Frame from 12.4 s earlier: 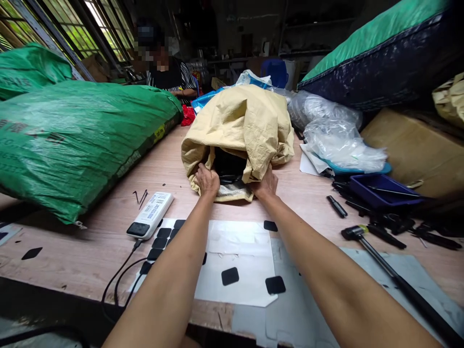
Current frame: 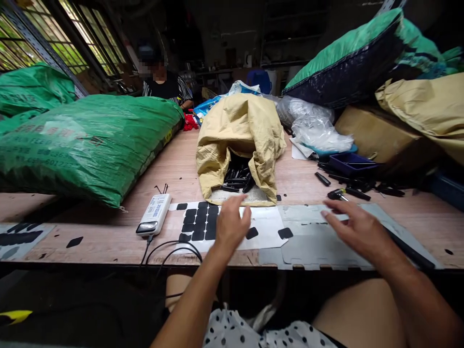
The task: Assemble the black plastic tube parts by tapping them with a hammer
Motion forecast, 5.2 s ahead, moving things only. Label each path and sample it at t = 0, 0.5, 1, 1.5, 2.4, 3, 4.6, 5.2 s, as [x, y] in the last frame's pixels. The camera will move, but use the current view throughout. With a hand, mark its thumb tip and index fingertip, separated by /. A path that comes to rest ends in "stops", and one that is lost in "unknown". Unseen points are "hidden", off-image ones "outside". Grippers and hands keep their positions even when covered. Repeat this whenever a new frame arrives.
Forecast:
black-handled hammer: [377, 226] [370, 218] [341, 246] [307, 265] [305, 262] [326, 227] [328, 219] [326, 216]
left hand: [244, 207]/[248, 199] [234, 184]/[234, 182] [262, 237]/[263, 229] [268, 238]/[267, 231] [268, 235]/[269, 228] [267, 238]/[268, 229] [272, 310]/[271, 305] [223, 200]/[221, 195]
right hand: [326, 213]/[323, 204] [362, 214]/[364, 214] [338, 251]/[337, 234] [303, 270]/[297, 242] [303, 267]/[293, 238] [322, 224]/[314, 212] [312, 211]/[310, 203] [313, 212]/[310, 204]

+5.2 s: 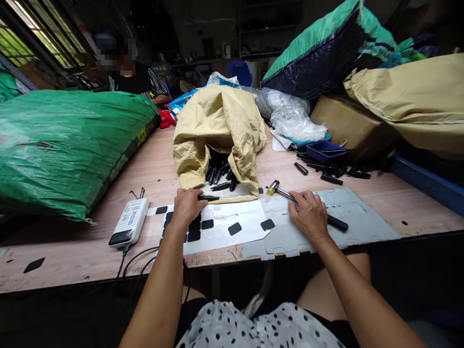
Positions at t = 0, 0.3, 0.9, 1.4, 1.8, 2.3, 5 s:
black-handled hammer: [304, 205] [304, 204] [313, 209] [298, 243] [290, 246] [313, 211] [310, 183]
black plastic tube: [208, 197] [229, 204] [259, 225] [257, 223] [254, 223] [257, 224] hidden
left hand: [205, 200]/[204, 195] [227, 208]/[225, 205] [257, 229]/[255, 223] [255, 228]/[254, 224] [256, 229]/[253, 224] [254, 230]/[253, 224] [263, 317]/[262, 315]
right hand: [293, 202]/[290, 194] [293, 201]/[291, 194] [300, 201]/[298, 197] [293, 242]/[280, 221] [285, 244]/[270, 223] [297, 202]/[294, 197] [276, 178]/[269, 169]

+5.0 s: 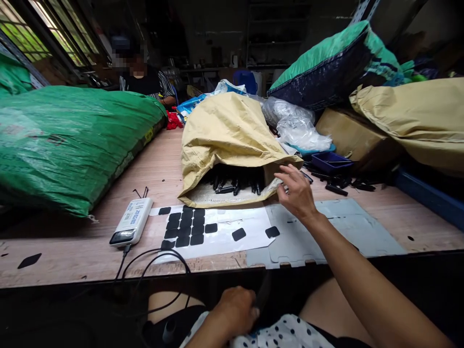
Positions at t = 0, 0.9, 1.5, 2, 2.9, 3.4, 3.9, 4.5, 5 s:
black-handled hammer: [318, 191] [330, 226] [301, 260] [292, 265] [316, 218] stops
black plastic tube: [225, 190] [258, 222] [258, 227] [256, 225] [259, 226] [269, 310] hidden hidden hidden
left hand: [267, 329]/[265, 327] [261, 226]/[259, 221] [262, 230]/[262, 226] [262, 230]/[262, 226] [263, 229]/[262, 227] [280, 318]/[274, 311] unknown
right hand: [284, 184]/[276, 175] [323, 227]/[326, 224] [299, 267]/[292, 239] [292, 267]/[281, 240] [309, 216]/[309, 209] stops

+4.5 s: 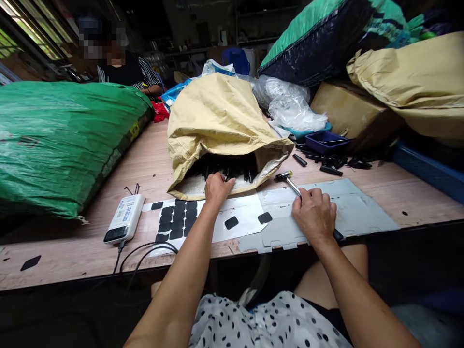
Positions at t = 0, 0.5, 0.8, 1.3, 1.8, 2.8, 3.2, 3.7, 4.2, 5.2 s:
black-handled hammer: [305, 201] [306, 202] [308, 203] [309, 233] [287, 247] [318, 208] [314, 205] stops
black plastic tube: hidden [250, 212] [254, 213] [253, 215] [251, 215] [253, 216] [254, 216] [270, 298] hidden hidden
left hand: [231, 179]/[224, 179] [246, 216]/[244, 212] [254, 218]/[251, 212] [254, 218]/[253, 213] [255, 219]/[254, 214] [253, 220]/[252, 215] [253, 217]/[252, 215] [267, 298]/[267, 292] [264, 282]/[261, 279] [217, 186]/[214, 182]
right hand: [300, 200]/[302, 192] [301, 198]/[302, 192] [298, 197]/[301, 189] [305, 226]/[300, 214] [285, 244]/[274, 222] [314, 200]/[309, 193] [310, 200]/[306, 193] [307, 200]/[306, 192] stops

